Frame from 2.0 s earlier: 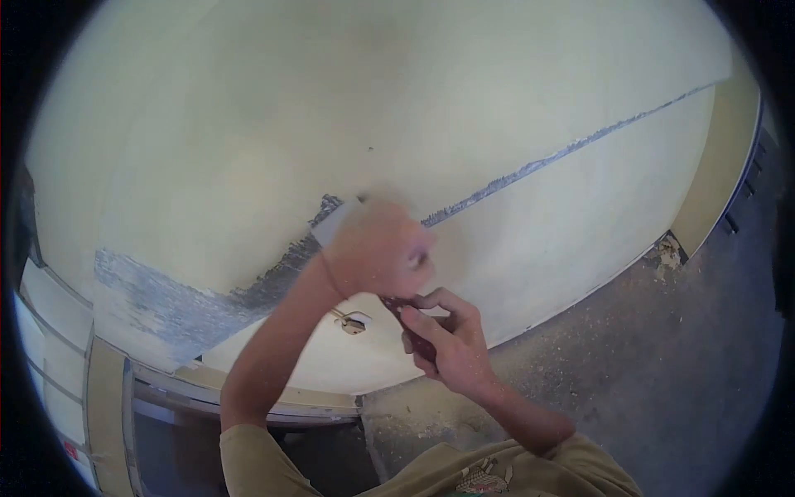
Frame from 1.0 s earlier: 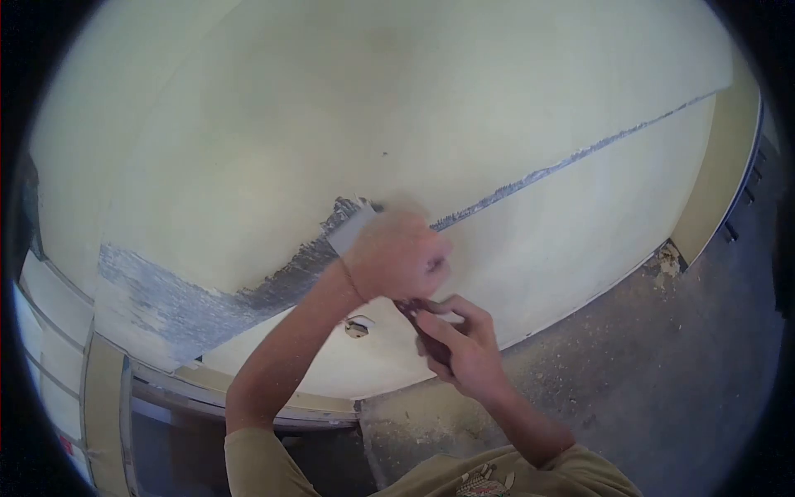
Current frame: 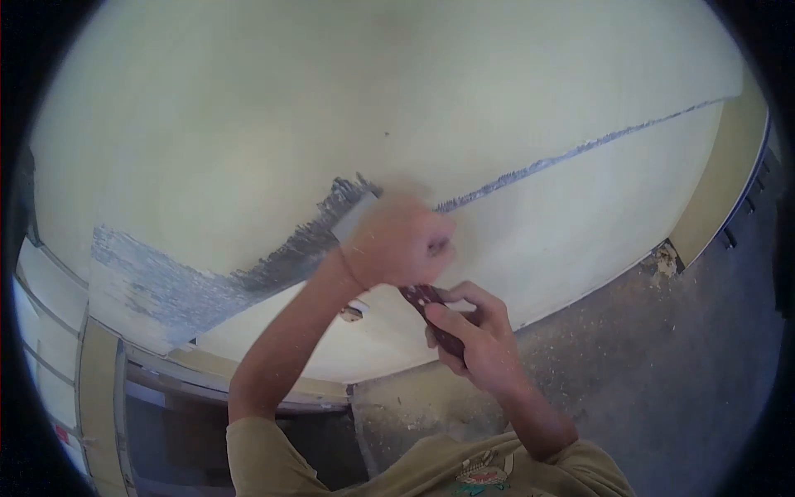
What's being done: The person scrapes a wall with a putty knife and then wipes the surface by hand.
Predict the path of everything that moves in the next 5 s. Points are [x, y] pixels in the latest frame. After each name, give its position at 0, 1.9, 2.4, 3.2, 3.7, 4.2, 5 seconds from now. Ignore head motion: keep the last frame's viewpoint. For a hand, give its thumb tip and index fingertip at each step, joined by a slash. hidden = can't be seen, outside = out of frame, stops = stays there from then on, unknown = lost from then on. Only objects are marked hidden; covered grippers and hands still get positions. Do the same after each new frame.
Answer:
putty knife with dark red handle: [400, 281] hidden hidden hidden [555, 311] [556, 320] [559, 343]
left hand: [438, 238]/[422, 242] [465, 443]/[462, 442] [461, 465]/[462, 467] [464, 420]/[451, 410] [476, 345]/[473, 341] [465, 460]/[459, 446] [526, 392]/[524, 381]
right hand: [427, 299]/[431, 305] [621, 459]/[626, 457] [577, 410]/[577, 409] [592, 369]/[593, 357] [565, 344]/[571, 337] [598, 380]/[599, 376] [558, 365]/[569, 372]

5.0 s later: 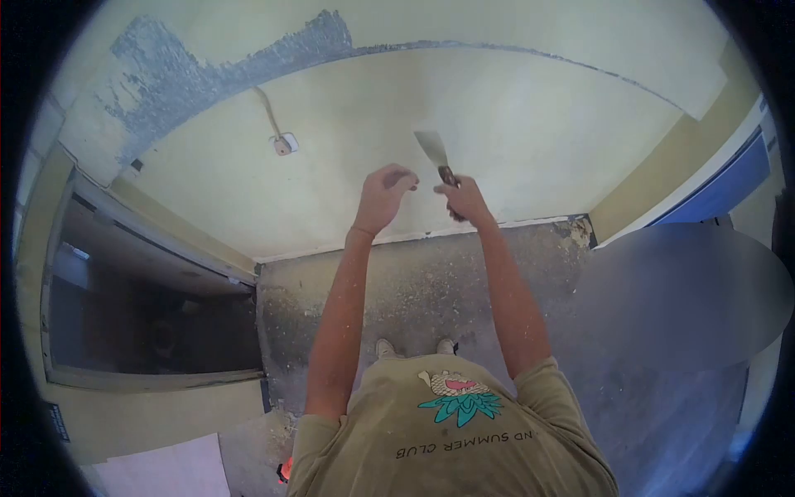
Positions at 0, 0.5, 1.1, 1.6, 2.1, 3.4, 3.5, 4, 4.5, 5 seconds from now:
putty knife with dark red handle: [442, 168] [453, 202] [462, 236] [405, 240] [360, 111] [356, 89] [355, 87] [352, 78] [352, 80] [353, 86]
left hand: [405, 179]/[407, 179] [336, 338]/[333, 339] [378, 240]/[381, 242] [407, 233]/[416, 232] [356, 90]/[365, 98] [348, 61]/[353, 69] [346, 58]/[351, 64] [344, 47]/[347, 59] [346, 47]/[351, 59] [346, 55]/[349, 65]
right hand: [439, 187]/[448, 199] [504, 376]/[506, 368] [458, 248]/[461, 251] [411, 270]/[414, 245] [364, 141]/[373, 122] [362, 111]/[366, 103] [357, 109]/[360, 102] [356, 102]/[362, 95] [357, 106]/[362, 100] [358, 108]/[360, 104]

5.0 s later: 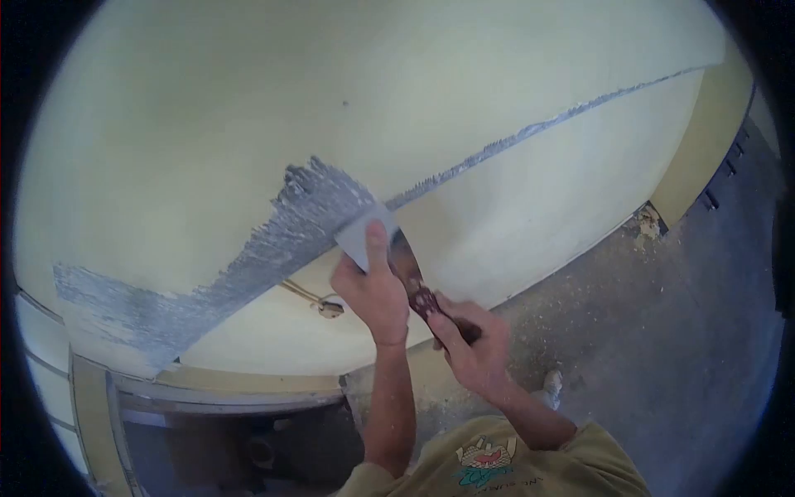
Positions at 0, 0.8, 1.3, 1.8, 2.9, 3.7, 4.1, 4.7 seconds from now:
putty knife with dark red handle: [409, 276] [405, 271] [401, 271] [411, 283] [404, 280] [393, 264] [388, 262] [391, 255]
left hand: [371, 224]/[382, 229] [364, 214]/[382, 235] [364, 211]/[380, 236] [375, 230]/[385, 232] [365, 218]/[379, 226] [347, 201]/[368, 213] [340, 195]/[362, 210] [344, 191]/[363, 204]
right hand: [436, 315]/[433, 298] [429, 317]/[431, 294] [425, 319]/[428, 299] [437, 323]/[435, 305] [429, 319]/[428, 302] [424, 311]/[421, 291] [420, 310]/[416, 292] [426, 301]/[420, 287]

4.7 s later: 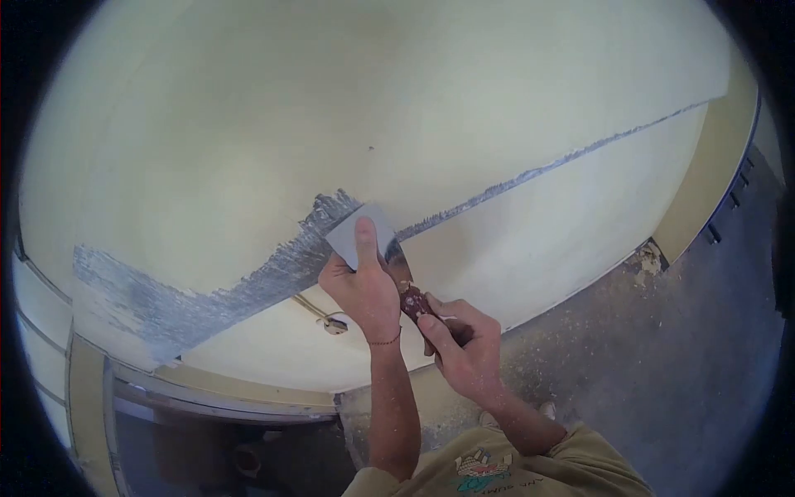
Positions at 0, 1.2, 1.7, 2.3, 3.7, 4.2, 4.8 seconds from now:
putty knife with dark red handle: [399, 278] [400, 288] [396, 279] [401, 279] [455, 383] [538, 386] [538, 404]
left hand: [363, 221]/[378, 233] [363, 228]/[372, 233] [357, 217]/[367, 217] [359, 220]/[367, 218] [440, 347]/[438, 345] [354, 226]/[260, 242] [398, 243]/[350, 198]
right hand: [426, 320]/[422, 308] [426, 325]/[421, 314] [421, 321]/[416, 312] [430, 322]/[428, 315] [455, 395]/[458, 387] [529, 397]/[537, 384] [529, 412]/[537, 405]

